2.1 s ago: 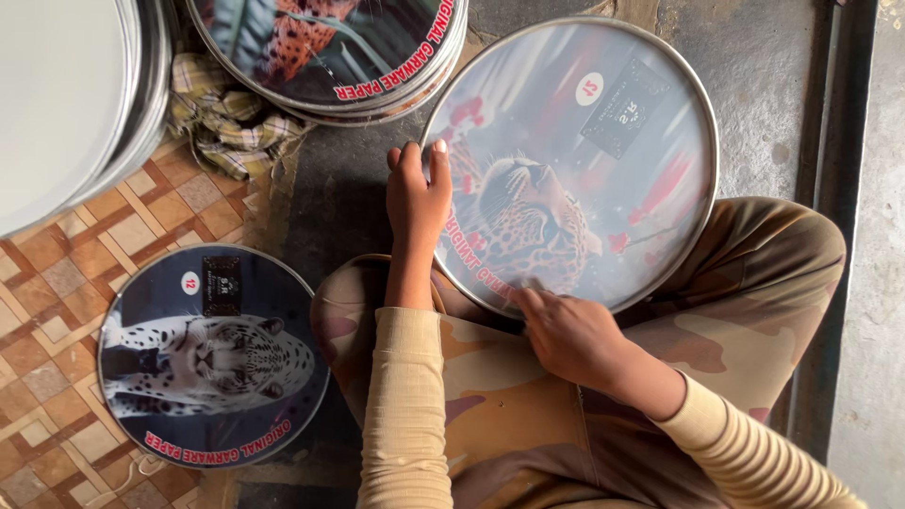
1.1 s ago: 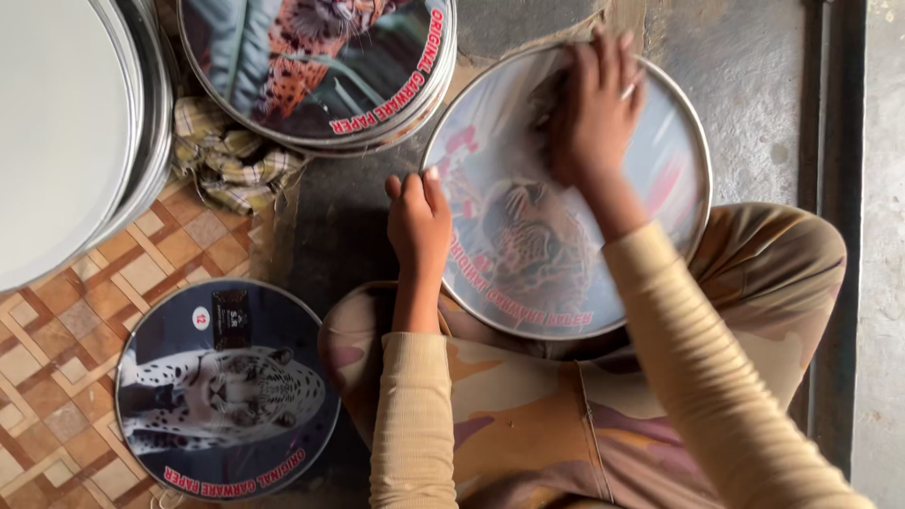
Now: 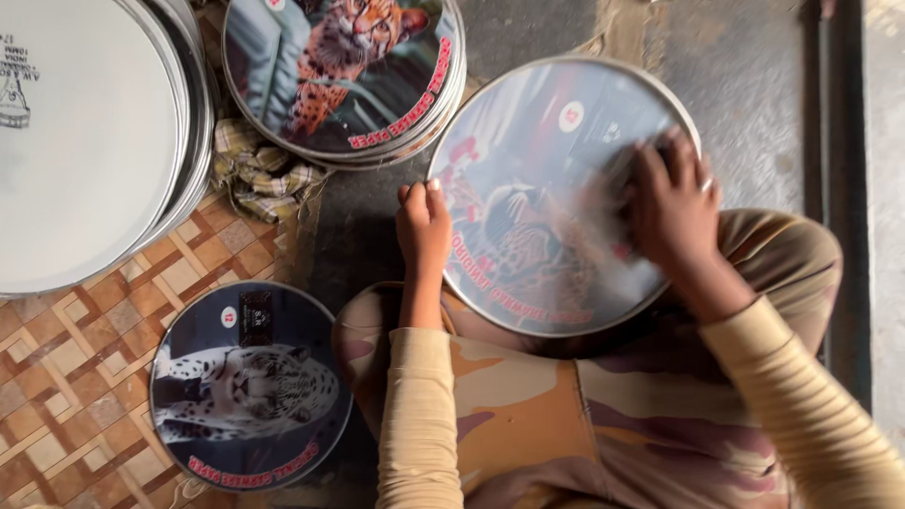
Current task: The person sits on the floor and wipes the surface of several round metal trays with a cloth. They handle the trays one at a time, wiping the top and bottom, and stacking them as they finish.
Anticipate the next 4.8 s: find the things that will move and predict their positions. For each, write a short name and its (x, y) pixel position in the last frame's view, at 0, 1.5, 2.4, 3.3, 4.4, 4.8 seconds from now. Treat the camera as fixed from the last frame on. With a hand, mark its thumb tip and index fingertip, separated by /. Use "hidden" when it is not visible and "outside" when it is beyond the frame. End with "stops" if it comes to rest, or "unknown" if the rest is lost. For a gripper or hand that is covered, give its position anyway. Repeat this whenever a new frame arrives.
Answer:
round tray with leopard and red flowers print: (564, 195) (356, 44) (348, 46) stops
round tray with white leopard print: (252, 386) (252, 386) (252, 386) (274, 351) (316, 353) (294, 382)
small grey wiping cloth: (622, 198) (572, 288) (564, 309) (571, 306) (564, 292) (568, 300)
left hand: (435, 181)/(431, 198) (441, 132)/(419, 78) (367, 395)/(324, 388) (263, 386)/(193, 428) (306, 362)/(221, 365) (179, 399)/(190, 401)
right hand: (624, 201)/(626, 161) (562, 277)/(553, 255) (560, 298)/(541, 280) (563, 298)/(549, 277) (562, 292)/(551, 268) (564, 298)/(551, 276)

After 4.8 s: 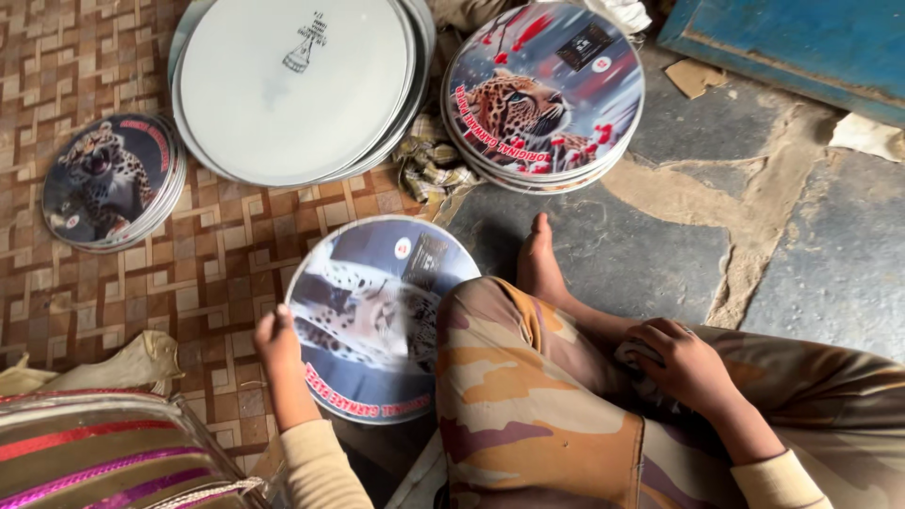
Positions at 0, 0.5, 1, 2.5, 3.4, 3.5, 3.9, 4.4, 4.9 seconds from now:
round tray with white leopard print: (379, 320) (587, 165) (657, 276) (671, 233) (673, 253) (691, 242) (706, 255) (698, 265) (708, 260)
small grey wiping cloth: (639, 359) (839, 333) (755, 284) (692, 150) (572, 332) (569, 302) (707, 144) (707, 164) (627, 221)
left hand: (289, 300)/(293, 307) (438, 174)/(441, 163) (570, 192)/(565, 205) (583, 166)/(581, 186) (574, 177)/(566, 184) (574, 177)/(571, 176) (589, 196)/(584, 215) (601, 208)/(580, 214) (604, 211)/(582, 197)
right hand: (635, 356)/(630, 331) (864, 326)/(894, 311) (748, 290)/(762, 259) (674, 177)/(683, 132) (581, 349)/(573, 300) (578, 320)/(565, 280) (665, 187)/(689, 143) (680, 197)/(696, 163) (640, 262)/(648, 220)

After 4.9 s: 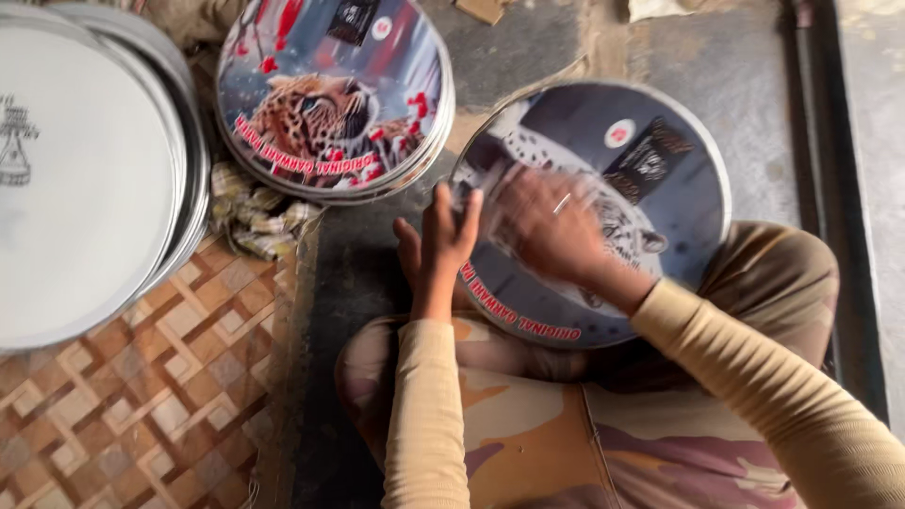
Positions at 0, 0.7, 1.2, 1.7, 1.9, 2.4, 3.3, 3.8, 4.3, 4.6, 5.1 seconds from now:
round tray with white leopard print: (590, 215) (584, 219) (578, 216) (389, 138) (386, 137) (629, 261) (591, 240) (562, 253) (560, 259) (563, 264) (551, 252)
small grey wiping cloth: (502, 198) (562, 225) (539, 346) (568, 283) (560, 291) (843, 200) (620, 239) (576, 187) (502, 304) (516, 145) (568, 124)
left hand: (476, 198)/(449, 186) (474, 195)/(454, 209) (443, 183)/(442, 206) (309, 223)/(326, 212) (309, 211)/(327, 208) (641, 351)/(634, 358) (490, 212)/(465, 216) (450, 198)/(439, 213) (445, 192)/(446, 211) (444, 194)/(452, 211) (447, 189)/(436, 210)
right hand: (531, 233)/(521, 190) (583, 254)/(557, 219) (570, 356)/(544, 342) (579, 302)/(572, 262) (572, 314)/(562, 273) (807, 207)/(832, 186) (633, 259)/(622, 226) (581, 228)/(563, 196) (537, 329)/(507, 297) (514, 198)/(504, 162) (564, 171)/(555, 128)

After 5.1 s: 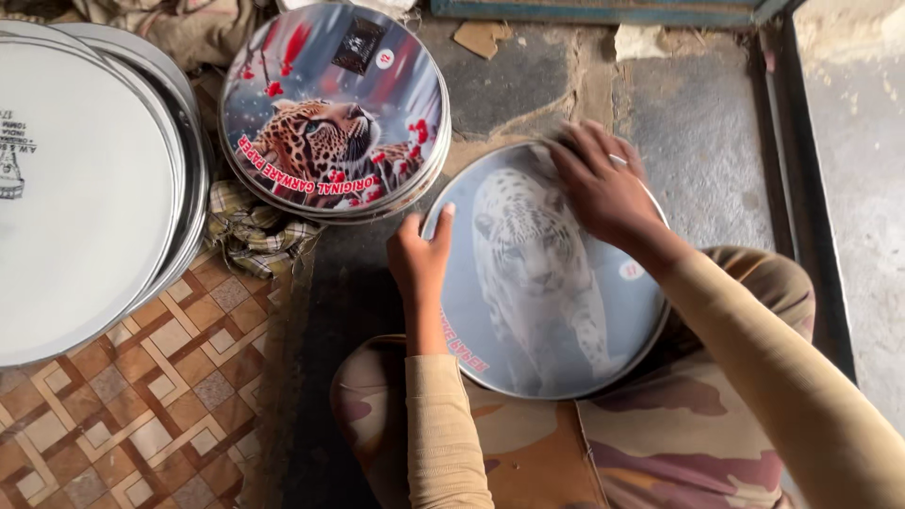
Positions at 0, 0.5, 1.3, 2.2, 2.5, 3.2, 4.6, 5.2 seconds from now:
round tray with white leopard print: (546, 269) (546, 269) (557, 243) (566, 242) (570, 239) (561, 223) (575, 241) (564, 251)
small grey wiping cloth: (563, 146) (536, 376) (475, 166) (542, 366) (479, 296) (468, 189) (580, 238) (665, 217)
left hand: (445, 205)/(433, 226) (431, 210)/(424, 225) (440, 179)/(453, 206) (459, 189)/(463, 208) (458, 182)/(460, 200) (435, 170)/(458, 199) (458, 195)/(454, 212) (474, 215)/(453, 212)
right hand: (559, 191)/(551, 150) (560, 398)/(529, 353) (470, 199)/(471, 159) (568, 368)/(537, 362) (479, 310)/(462, 306) (468, 188)/(466, 185) (580, 238)/(572, 218) (657, 232)/(659, 212)

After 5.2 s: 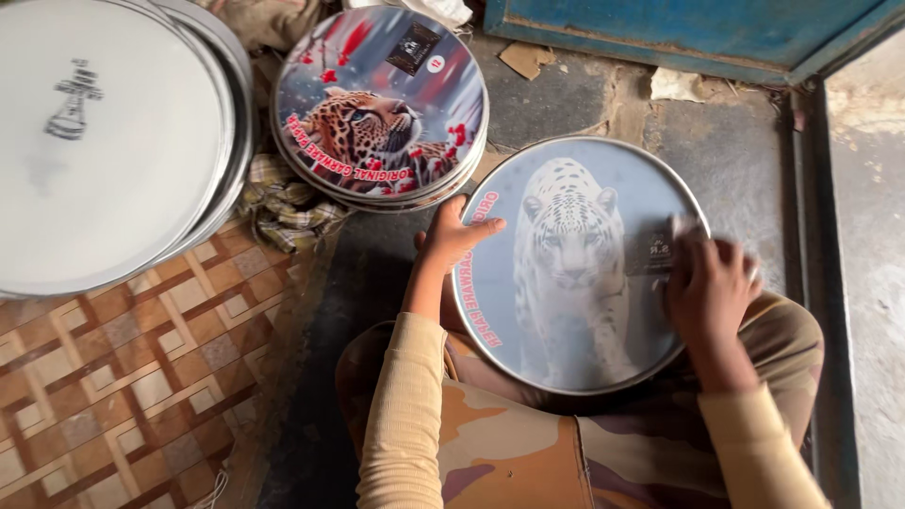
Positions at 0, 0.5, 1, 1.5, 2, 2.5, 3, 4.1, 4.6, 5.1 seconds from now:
round tray with white leopard print: (583, 266) (433, 95) (406, 116) (392, 112) (402, 111) stops
small grey wiping cloth: (683, 247) (613, 330) (608, 328) (602, 319) (445, 273) (286, 318) (307, 320) (315, 323) (316, 320) (304, 309)
left hand: (502, 220)/(482, 214) (397, 202)/(385, 216) (437, 211)/(422, 164) (434, 211)/(391, 153) (260, 304)/(250, 307) (54, 386)/outside outside outside outside outside
right hand: (674, 261)/(678, 242) (617, 320)/(613, 296) (606, 318)/(604, 297) (604, 311)/(599, 291) (470, 287)/(451, 270) (312, 328)/(285, 321) (330, 329)/(304, 318) (338, 328)/(312, 315) (338, 325)/(313, 310) (327, 318)/(299, 304)

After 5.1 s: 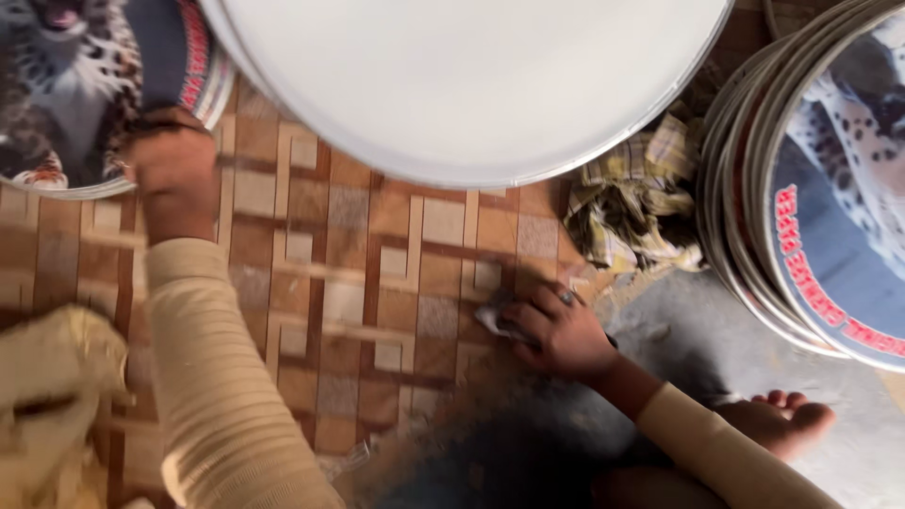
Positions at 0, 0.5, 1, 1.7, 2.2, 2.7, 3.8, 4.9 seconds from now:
round tray with roaring leopard print: (78, 78) (262, 306) (378, 416) (390, 422) outside outside outside outside
stack of round trays with lion print on top: (92, 187) (305, 363) (473, 339) (348, 356) stops
small grey wiping cloth: (502, 318) (516, 349) outside outside outside outside (661, 499) outside
left hand: (175, 71)/(141, 53) (353, 292)/(347, 294) (418, 422)/(416, 419) (307, 417)/(257, 425) outside (738, 433)/(684, 406) (771, 451)/(707, 393) (775, 467)/(719, 416)
right hand: (515, 345)/(504, 314) (527, 373)/(522, 349) outside outside outside outside outside/(673, 480) outside

